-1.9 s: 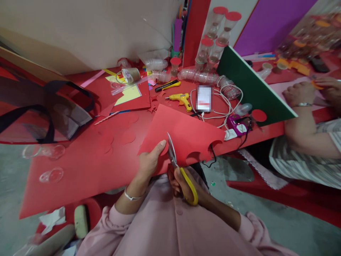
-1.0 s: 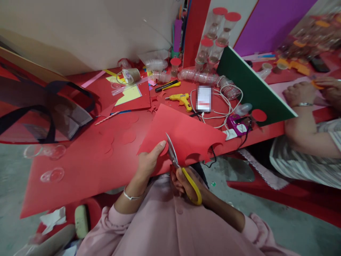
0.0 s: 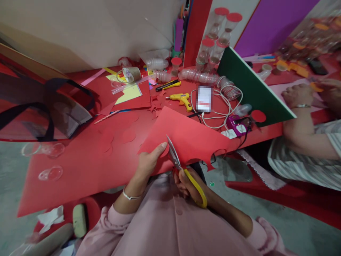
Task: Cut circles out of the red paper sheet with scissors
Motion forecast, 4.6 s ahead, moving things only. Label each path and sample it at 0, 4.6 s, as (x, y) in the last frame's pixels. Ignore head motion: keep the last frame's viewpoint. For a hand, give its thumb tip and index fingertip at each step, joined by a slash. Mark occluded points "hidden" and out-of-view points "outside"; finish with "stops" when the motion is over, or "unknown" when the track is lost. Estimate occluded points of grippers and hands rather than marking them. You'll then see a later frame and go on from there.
scissors with yellow and red handles: (181, 169) (172, 161)
red paper sheet: (181, 139) (171, 138)
red paper circle: (163, 149) (162, 127)
left hand: (166, 142)/(162, 140) (170, 122)/(163, 124)
right hand: (181, 170)/(181, 187) (176, 150)/(164, 169)

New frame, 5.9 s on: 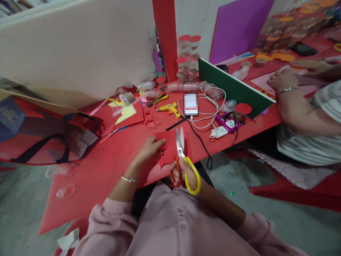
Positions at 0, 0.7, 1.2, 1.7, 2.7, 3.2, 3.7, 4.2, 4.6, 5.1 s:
scissors with yellow and red handles: (183, 159) (171, 181) (163, 178) (154, 175) (149, 166) stops
red paper sheet: (168, 147) (169, 155) (170, 155) (151, 145) (145, 144) stops
red paper circle: (163, 144) (155, 145) (150, 154) (130, 155) (126, 154) (128, 153) (127, 154) stops
left hand: (166, 139)/(161, 147) (156, 139)/(152, 149) (149, 147)/(149, 158) (131, 152)/(134, 160) (127, 148)/(132, 161) (129, 147)/(134, 160) (128, 147)/(134, 160) stops
right hand: (181, 156)/(173, 167) (171, 178)/(165, 194) unknown

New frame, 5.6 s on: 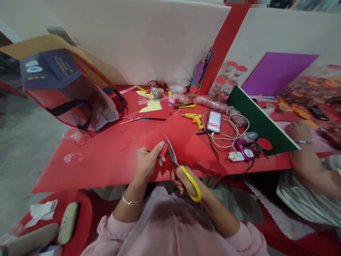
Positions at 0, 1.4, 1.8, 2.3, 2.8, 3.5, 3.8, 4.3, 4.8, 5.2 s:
scissors with yellow and red handles: (178, 166) (179, 168) (180, 167) (181, 167) (182, 166) (174, 162) (179, 162) (191, 152) (187, 146) (184, 144)
red paper sheet: (183, 145) (178, 148) (178, 148) (176, 148) (175, 147) (173, 146) (179, 146) (194, 142) (190, 137) (187, 136)
red paper circle: (160, 148) (158, 150) (158, 150) (158, 149) (157, 149) (156, 140) (166, 136) (184, 130) (182, 124) (179, 123)
left hand: (165, 142)/(164, 156) (161, 144)/(159, 160) (162, 145)/(159, 158) (162, 144)/(159, 157) (162, 144)/(158, 157) (159, 135)/(156, 143) (169, 130)/(167, 140) (188, 128)/(183, 137) (185, 123)/(181, 132) (182, 123)/(179, 132)
right hand: (177, 168)/(172, 181) (178, 171)/(179, 184) (179, 170)/(182, 185) (179, 169)/(183, 184) (179, 169)/(186, 182) (171, 166)/(171, 178) (181, 162)/(169, 173) (194, 149)/(179, 160) (189, 143)/(176, 155) (182, 141)/(175, 155)

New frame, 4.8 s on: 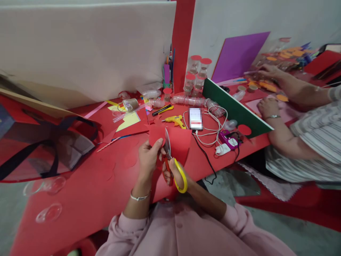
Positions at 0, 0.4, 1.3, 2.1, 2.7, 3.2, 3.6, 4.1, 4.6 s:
red paper sheet: (171, 152) (168, 152) (168, 153) (167, 152) (167, 153) (166, 154) stops
left hand: (162, 139)/(161, 149) (159, 139)/(159, 149) (159, 139)/(158, 149) (158, 140)/(157, 149) (157, 138)/(156, 147) (152, 135)/(155, 144) stops
right hand: (172, 159)/(164, 172) (165, 158)/(163, 172) (168, 158)/(165, 172) (170, 158)/(168, 171) (171, 159)/(170, 171) (171, 160)/(170, 172) (171, 161)/(172, 173) (172, 161)/(175, 173) (173, 160)/(179, 173)

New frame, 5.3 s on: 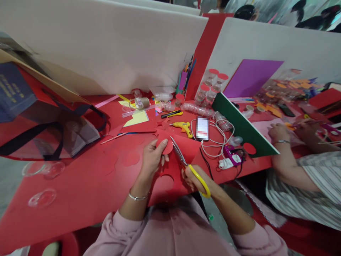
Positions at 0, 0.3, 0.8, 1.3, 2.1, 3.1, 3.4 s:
scissors with yellow and red handles: (187, 166) (187, 165) (187, 164) (188, 165) (191, 164) (198, 169) (207, 183)
red paper sheet: (175, 161) (175, 161) (175, 161) (175, 162) (174, 162) (172, 172) (172, 172)
right hand: (186, 168)/(187, 181) (185, 167)/(184, 180) (185, 167)/(188, 182) (186, 167)/(192, 181) (188, 166)/(197, 180) (196, 172)/(200, 184) (209, 188)/(203, 195)

